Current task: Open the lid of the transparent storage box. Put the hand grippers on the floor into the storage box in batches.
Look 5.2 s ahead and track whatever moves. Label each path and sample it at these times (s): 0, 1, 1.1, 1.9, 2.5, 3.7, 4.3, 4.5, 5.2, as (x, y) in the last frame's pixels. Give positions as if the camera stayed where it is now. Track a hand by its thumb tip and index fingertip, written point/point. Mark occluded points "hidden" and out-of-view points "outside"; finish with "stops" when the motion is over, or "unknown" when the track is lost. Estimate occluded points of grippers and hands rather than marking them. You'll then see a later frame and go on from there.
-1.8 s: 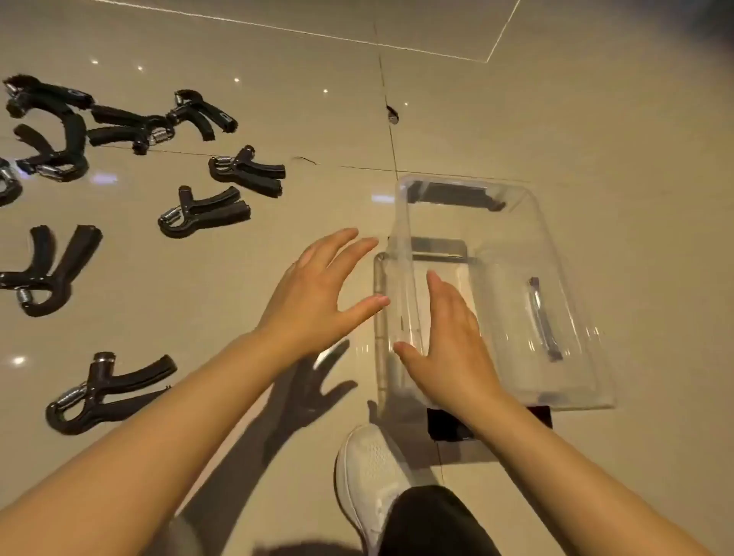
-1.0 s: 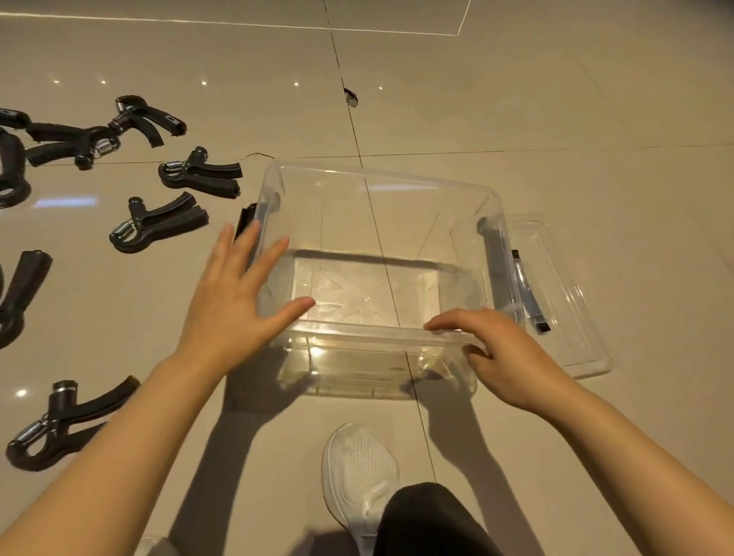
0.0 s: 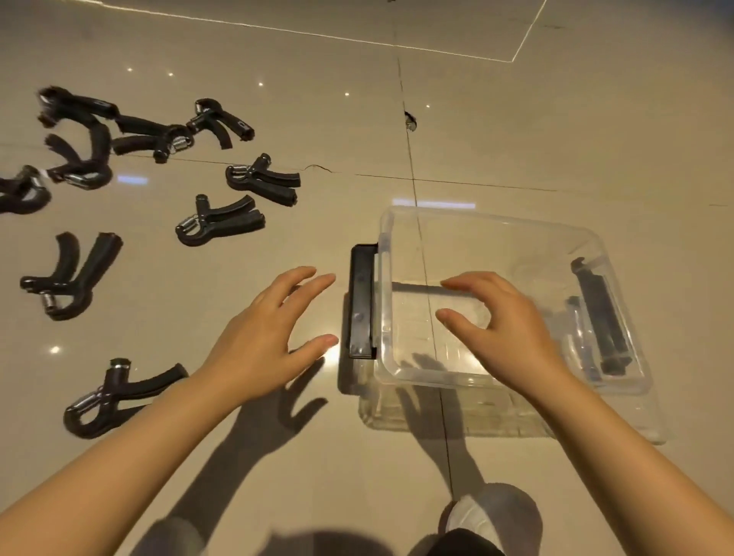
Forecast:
black hand gripper: (217, 221) (193, 224) (197, 225) (203, 296) (197, 314) (544, 312) (487, 295) (481, 314) (507, 330)
black hand gripper: (115, 399) (115, 399) (115, 399) (112, 402) (137, 368) (469, 305) (444, 284) stops
left hand: (337, 336)/(332, 271) (99, 421)/(69, 368) (94, 419)/(60, 365) (164, 455)/(176, 355) (179, 380)/(160, 316) (456, 337)/(456, 304) (442, 320)/(431, 289) (445, 322)/(430, 291) (430, 329)/(431, 285)
right hand: (439, 308)/(437, 281) (211, 242)/(207, 200) (214, 240)/(211, 208) (254, 317)/(220, 271) (257, 332)/(224, 285) (521, 332)/(517, 303) (498, 296)/(486, 300) (496, 326)/(502, 324) (487, 324)/(486, 310)

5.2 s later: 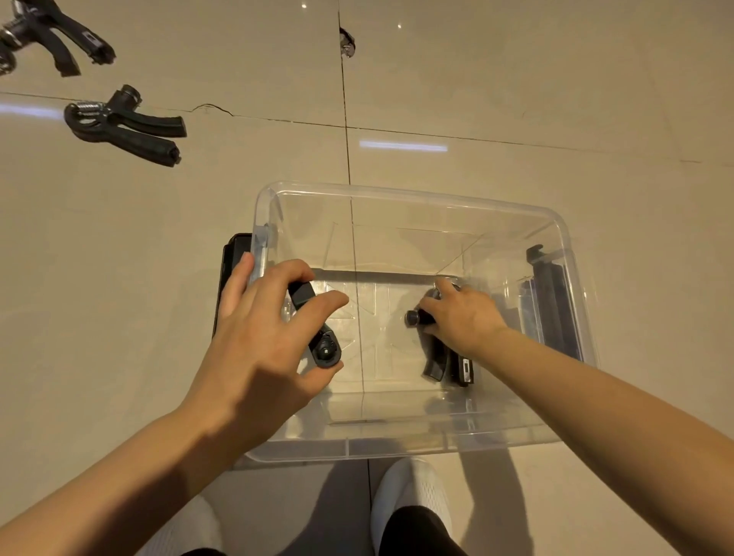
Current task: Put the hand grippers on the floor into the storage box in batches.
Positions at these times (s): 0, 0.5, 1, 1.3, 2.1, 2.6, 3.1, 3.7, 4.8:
black hand gripper: (445, 337) (444, 334) (435, 313) (435, 313) (435, 313) (442, 341) stops
black hand gripper: (317, 328) (309, 336) hidden hidden (377, 324) (380, 330) (380, 330) (377, 328) (396, 327)
left hand: (331, 360)/(332, 301) (337, 357)/(334, 299) (358, 362)/(328, 241) (365, 361)/(341, 236) (347, 342)/(319, 257) (344, 337)/(316, 261) (347, 336)/(299, 242) (350, 336)/(309, 242) (347, 335)/(311, 249)
right hand: (426, 321)/(427, 301) (427, 315)/(427, 299) (366, 393)/(343, 287) (361, 396)/(335, 299) (358, 329)/(395, 310) (422, 324)/(416, 290) (422, 349)/(425, 304) (391, 360)/(358, 312) (441, 352)/(433, 298)

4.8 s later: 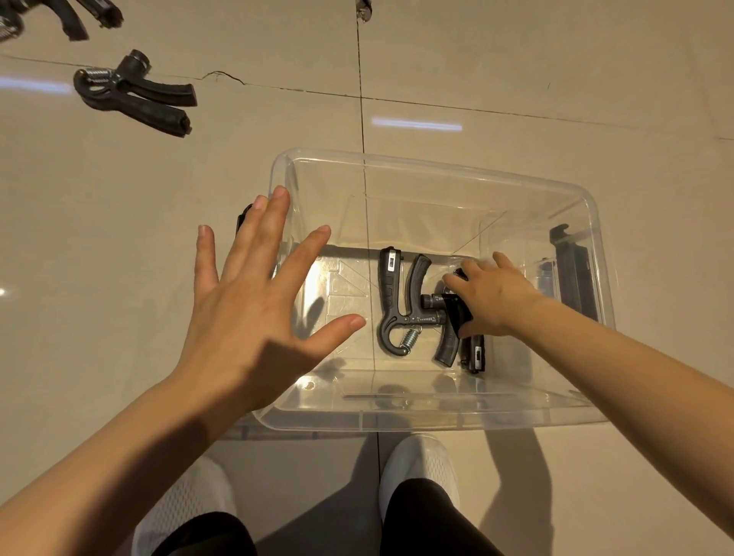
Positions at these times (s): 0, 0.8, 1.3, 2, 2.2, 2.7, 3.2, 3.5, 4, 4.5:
black hand gripper: (133, 94) (133, 94) (133, 94) (133, 94) (133, 94) (122, 91) (133, 127) (88, 165) outside hidden

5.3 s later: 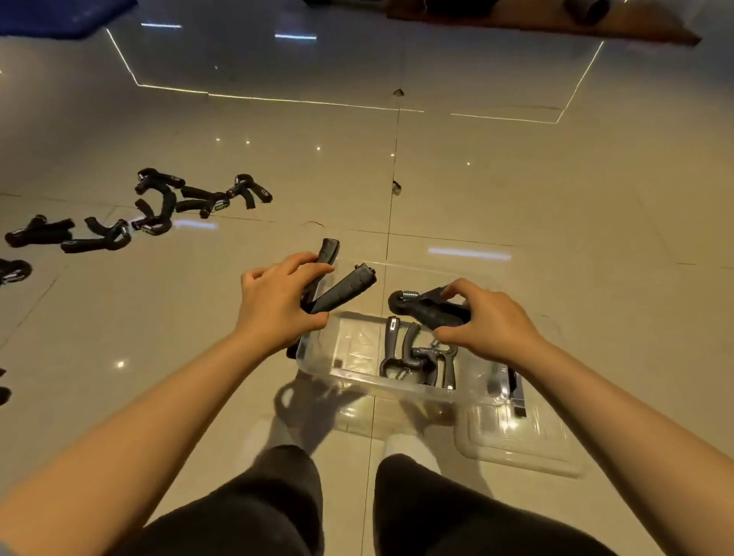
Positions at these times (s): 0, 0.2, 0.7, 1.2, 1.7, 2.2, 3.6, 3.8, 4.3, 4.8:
black hand gripper: (428, 307) (395, 313) (413, 312) (371, 327) (368, 329) (356, 348) (357, 355) (358, 344) stops
black hand gripper: (327, 287) (314, 297) (333, 300) (328, 299) (327, 298) (325, 298) (325, 299) (329, 299) (357, 327) (407, 345)
left hand: (330, 312)/(332, 262) (320, 318)/(315, 280) (340, 314)/(332, 285) (338, 309)/(328, 280) (338, 309)/(326, 280) (336, 308)/(325, 279) (336, 309)/(319, 276) (338, 311)/(322, 274) (357, 337)/(356, 290) (350, 330)/(339, 288)
right hand: (433, 332)/(437, 294) (400, 332)/(407, 305) (417, 319)/(427, 308) (364, 323)/(376, 325) (372, 324)/(371, 332) (366, 368)/(374, 361) (358, 371)/(352, 330) (363, 305)/(363, 279) (379, 345)/(363, 295) (405, 362)/(429, 342)

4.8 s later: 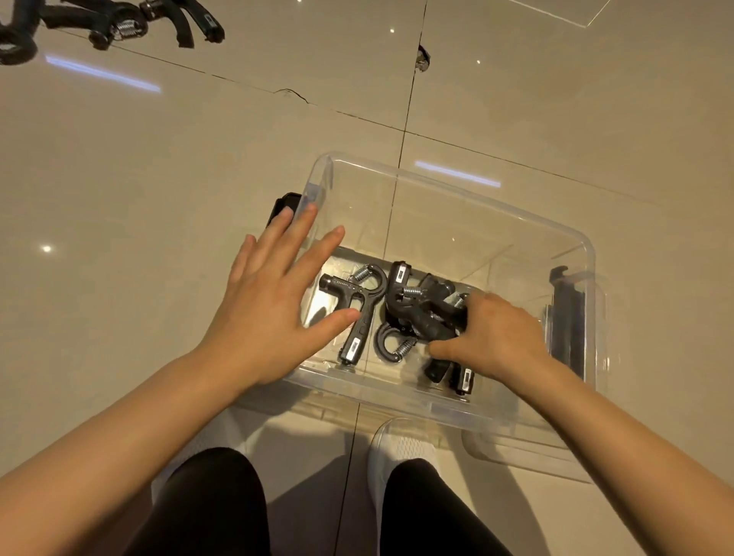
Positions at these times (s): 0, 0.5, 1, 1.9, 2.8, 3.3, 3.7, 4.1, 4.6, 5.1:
black hand gripper: (427, 315) (423, 326) (435, 327) (434, 334) (458, 335) (462, 356) (462, 356) hidden hidden hidden
left hand: (355, 307)/(340, 221) (355, 306)/(340, 231) (355, 306)/(340, 232) (354, 307)/(340, 230) (352, 307)/(340, 230) (319, 293)/(329, 246) unknown
right hand: (425, 346)/(460, 314) (405, 343)/(450, 304) (411, 324)/(430, 278) (414, 334)/(420, 287) (437, 327)/(441, 299) (483, 365)/(450, 319) unknown

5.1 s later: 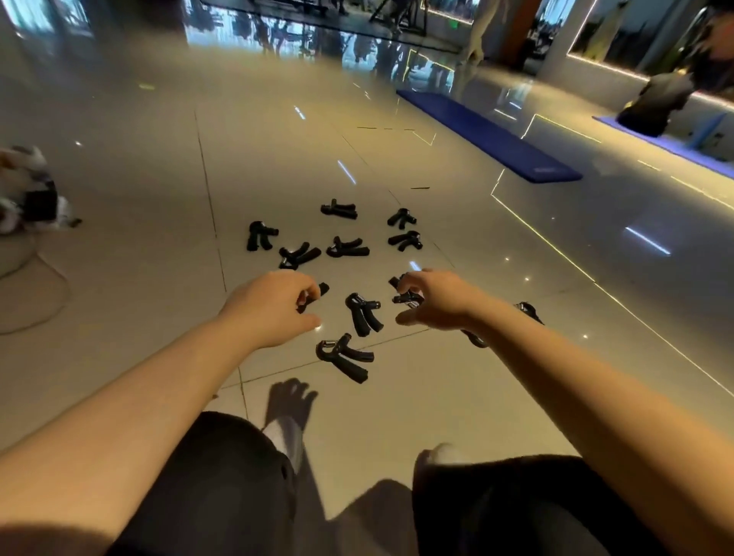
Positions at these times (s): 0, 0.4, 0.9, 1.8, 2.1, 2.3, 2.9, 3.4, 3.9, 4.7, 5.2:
black hand gripper: (343, 357) (343, 357) (343, 357) (344, 357) (344, 354) (355, 338) (352, 326) (355, 329) (384, 318) outside outside
black hand gripper: (364, 313) (364, 313) (364, 313) (387, 343) (393, 327) (398, 331) (395, 326) (395, 326) (425, 335) outside outside
left hand: (322, 316)/(321, 291) (344, 323)/(346, 298) (329, 378)/(334, 342) (361, 375)/(375, 345) (353, 379)/(376, 351) (361, 350)/(367, 319) (369, 337)/(358, 302) (372, 336)/(364, 308) (401, 332)/(401, 295) outside outside
right hand: (396, 316)/(397, 287) (383, 324)/(383, 308) (363, 338)/(355, 320) (385, 363)/(395, 337) (393, 334)/(401, 312) (393, 327)/(396, 310) (386, 319)/(389, 318) (385, 318)/(388, 310) (416, 323)/(423, 310) outside outside

